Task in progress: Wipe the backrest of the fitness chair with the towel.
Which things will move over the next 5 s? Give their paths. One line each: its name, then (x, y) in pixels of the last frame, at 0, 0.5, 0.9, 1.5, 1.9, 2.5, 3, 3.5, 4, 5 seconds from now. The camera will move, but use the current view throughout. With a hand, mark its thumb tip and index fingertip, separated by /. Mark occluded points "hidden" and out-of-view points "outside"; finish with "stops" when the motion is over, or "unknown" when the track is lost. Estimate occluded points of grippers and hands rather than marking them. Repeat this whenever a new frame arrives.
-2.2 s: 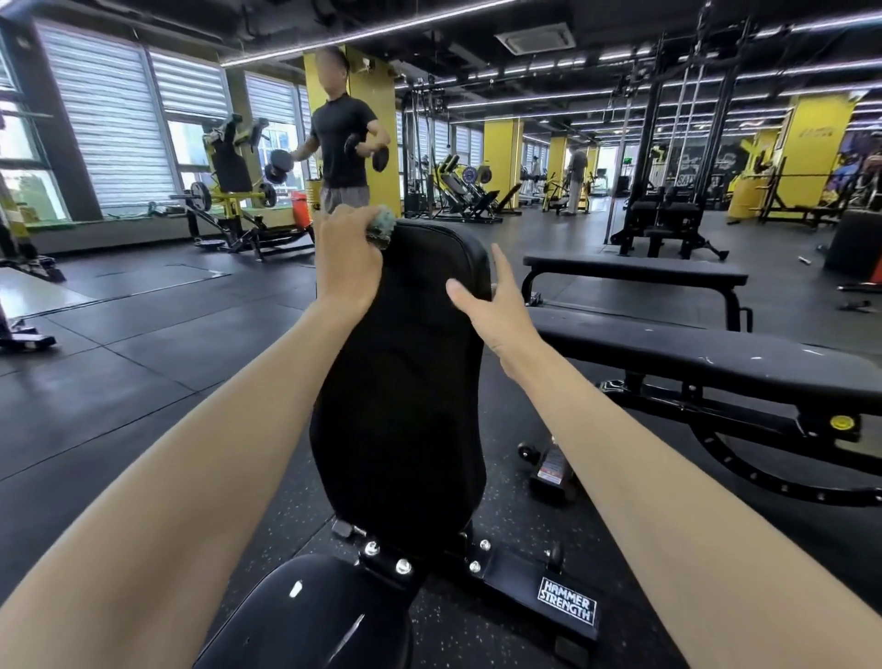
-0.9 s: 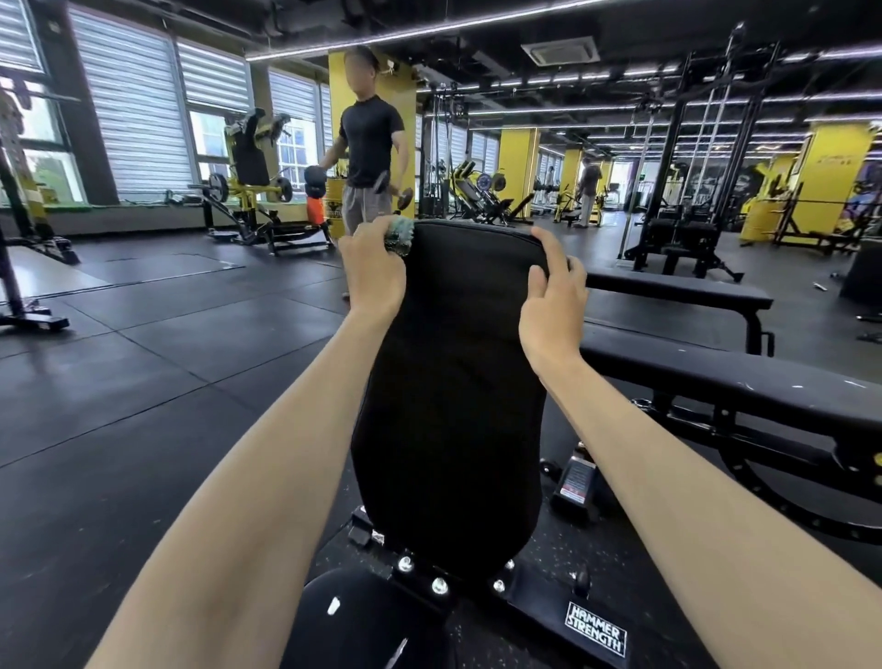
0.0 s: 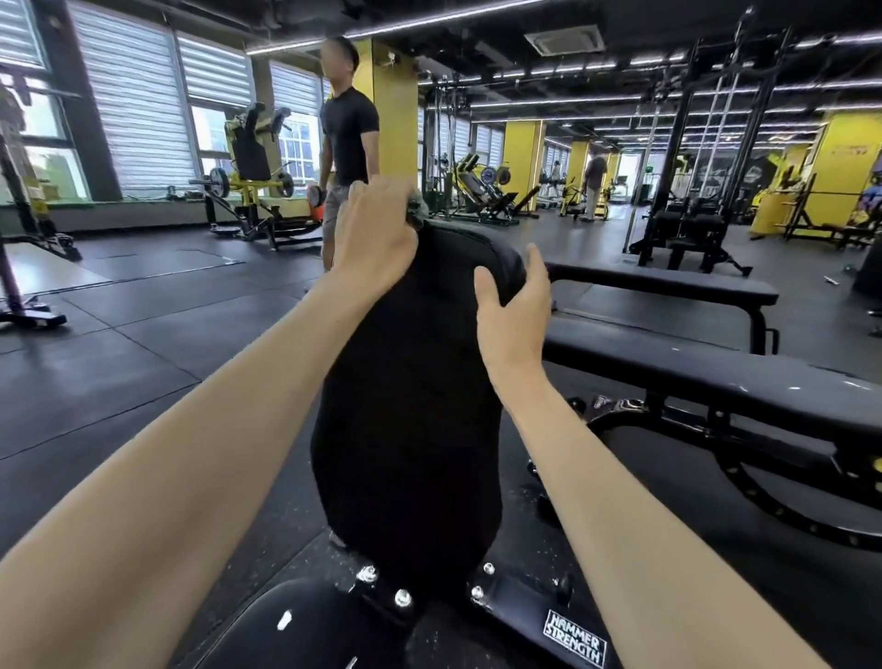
green-gray towel: (415, 211) (478, 226) (458, 226) (378, 213) (484, 232) (386, 210) (427, 207) (532, 219) (573, 303) (517, 294)
left hand: (382, 219)/(415, 194) (454, 227)/(478, 216) (431, 234)/(457, 217) (353, 219)/(371, 208) (446, 233)/(481, 220) (363, 211)/(381, 206) (404, 211)/(422, 201) (504, 215)/(516, 214) (545, 313)/(549, 300) (530, 341)/(530, 321)
right hand: (482, 267)/(532, 241) (479, 279)/(521, 253) (477, 285)/(509, 247) (481, 284)/(509, 261) (474, 287)/(509, 269) (488, 242)/(507, 255) (523, 261)/(503, 256) (561, 335)/(530, 312) (539, 316)/(511, 306) (534, 352)/(511, 333)

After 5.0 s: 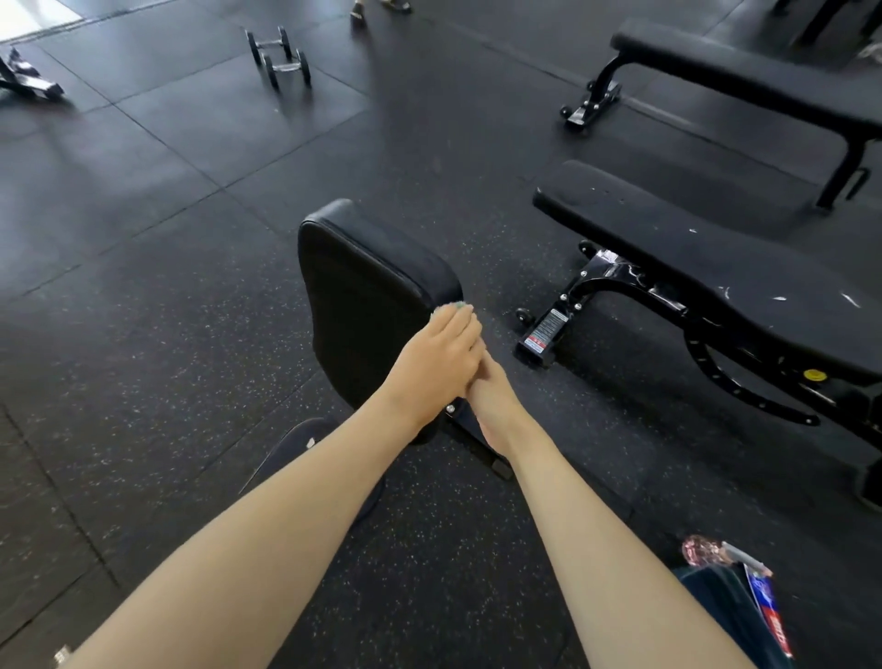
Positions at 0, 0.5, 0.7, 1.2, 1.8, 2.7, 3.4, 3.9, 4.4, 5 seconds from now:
green-gray towel: (459, 306) (492, 336) (506, 349) (475, 374) (471, 376) (473, 402) (464, 419) (448, 388) (466, 386) (456, 433)
left hand: (456, 359)/(463, 335) (465, 348)/(470, 327) (499, 338)/(488, 324) (461, 365)/(463, 361) (464, 371)/(457, 362) (463, 397)/(466, 399) (464, 411)/(454, 404) (440, 385)/(447, 365) (456, 382)/(456, 373) (438, 420)/(445, 414)
right hand: (458, 368)/(451, 333) (410, 411)/(433, 355) (397, 410)/(429, 355) (412, 387)/(423, 361) (414, 402)/(436, 359) (424, 423)/(440, 383) (418, 420)/(429, 398) (418, 418)/(433, 387) (415, 418)/(432, 385) (426, 439)/(429, 424)

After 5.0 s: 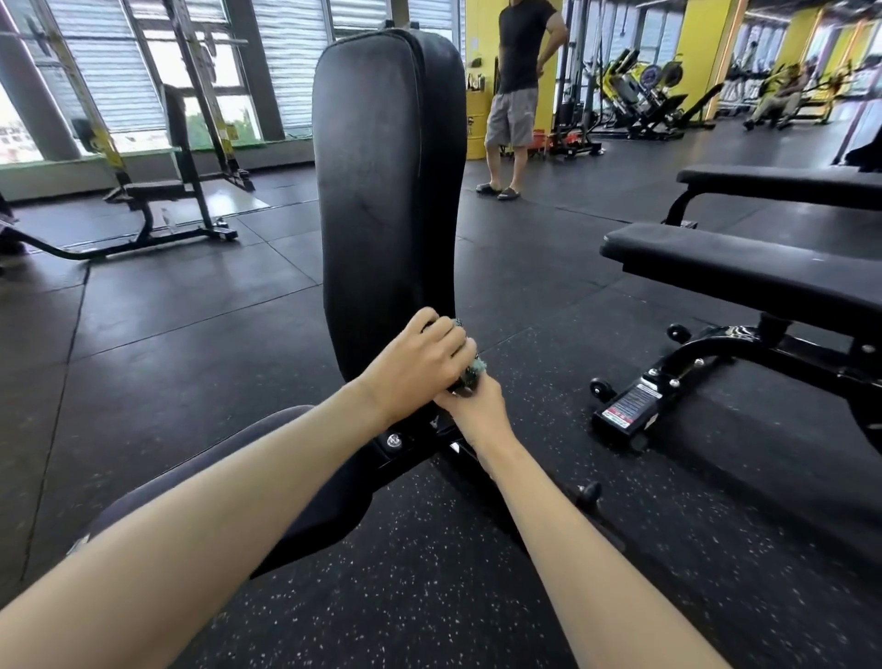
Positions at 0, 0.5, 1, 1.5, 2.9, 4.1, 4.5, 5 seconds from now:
green-gray towel: (470, 375) (485, 309) (484, 369) (446, 341) (442, 403) (423, 428) (434, 471) (422, 439)
left hand: (444, 343)/(456, 343) (465, 296)/(452, 304) (460, 352)/(485, 342) (428, 329)/(450, 318) (433, 434)/(439, 418) (400, 450)/(412, 438) (435, 464)/(428, 464) (409, 445)/(415, 427)
right hand: (428, 390)/(438, 378) (451, 399)/(447, 366) (460, 408)/(445, 380) (471, 402)/(454, 366) (509, 389)/(469, 392) (419, 405)/(434, 389) (420, 400)/(437, 387) (423, 397)/(440, 388)

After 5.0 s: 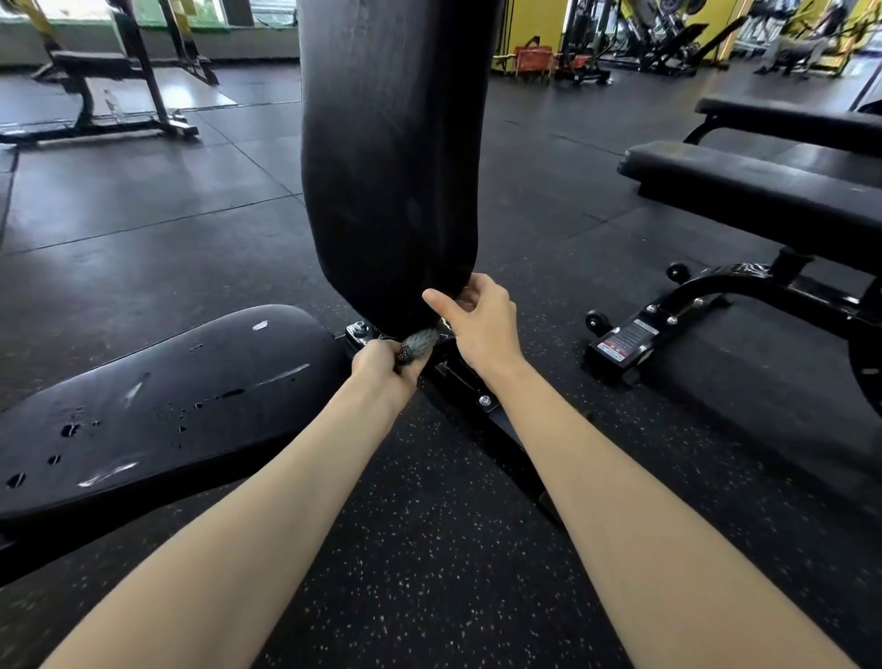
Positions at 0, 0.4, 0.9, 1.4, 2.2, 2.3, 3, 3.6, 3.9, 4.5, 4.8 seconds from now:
green-gray towel: (416, 346) (422, 329) (460, 261) (483, 114) outside outside outside outside outside outside outside
left hand: (401, 351)/(408, 333) (421, 328)/(433, 326) (445, 266)/(458, 277) (429, 114)/(451, 134) outside outside outside outside outside outside outside
right hand: (426, 290)/(445, 283) (428, 278)/(436, 278) (526, 213)/(482, 252) (553, 172)/(515, 230) outside outside outside outside outside outside outside

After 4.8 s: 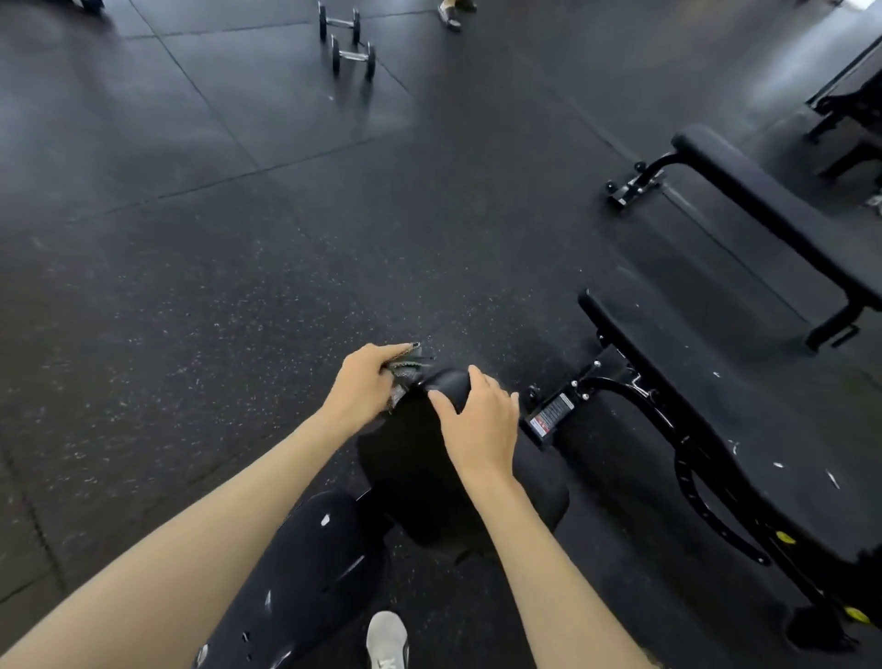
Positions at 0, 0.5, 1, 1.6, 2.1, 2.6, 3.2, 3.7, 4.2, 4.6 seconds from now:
green-gray towel: (405, 370) (433, 369) (416, 382) (394, 410) (366, 418) (399, 403) (389, 413) (376, 415) (363, 414) (375, 418)
left hand: (374, 368)/(404, 339) (400, 391)/(436, 359) (389, 409)/(416, 369) (371, 432)/(395, 400) (350, 444)/(364, 415) (381, 420)/(403, 393) (368, 439)/(391, 410) (353, 433)/(376, 408) (343, 430)/(361, 402) (353, 430)/(377, 411)
right hand: (437, 385)/(475, 359) (433, 389)/(467, 357) (449, 373)/(473, 363) (439, 364)/(454, 365) (441, 365)/(453, 367) (400, 401)/(413, 394) (381, 434)/(393, 403) (394, 445)/(393, 414) (394, 455)/(394, 418) (392, 447)/(395, 417)

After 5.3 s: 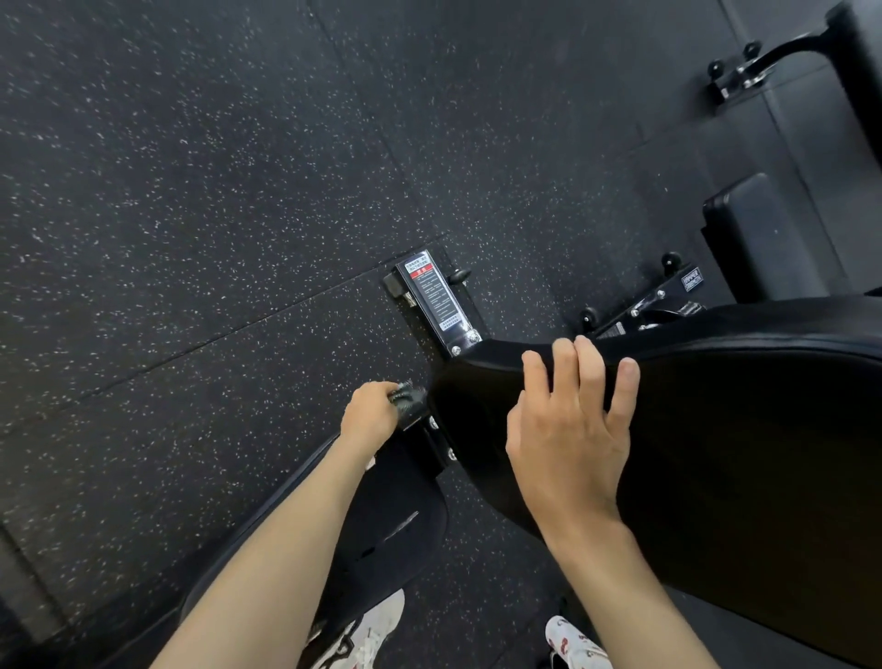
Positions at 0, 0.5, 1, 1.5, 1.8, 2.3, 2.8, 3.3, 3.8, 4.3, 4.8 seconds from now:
green-gray towel: (408, 403) (426, 410) (445, 348) (411, 338) (420, 386) (435, 357) (489, 350) (509, 343) (602, 357) (621, 336) (727, 325)
left hand: (381, 407)/(402, 398) (425, 409)/(435, 389) (433, 366)/(457, 355) (398, 347)/(414, 329) (413, 400)/(433, 383) (417, 388)/(432, 370) (471, 353)/(497, 339) (486, 363)/(506, 342) (581, 366)/(614, 370) (589, 370)/(623, 349) (672, 362)/(707, 383)
right hand: (548, 388)/(552, 356) (543, 382)/(547, 352) (542, 386)/(547, 356) (545, 390)/(549, 357) (546, 390)/(549, 357) (539, 402)/(549, 358) (582, 414)/(586, 340) (665, 465)/(688, 379) (731, 516)/(755, 427) outside (869, 509)/outside

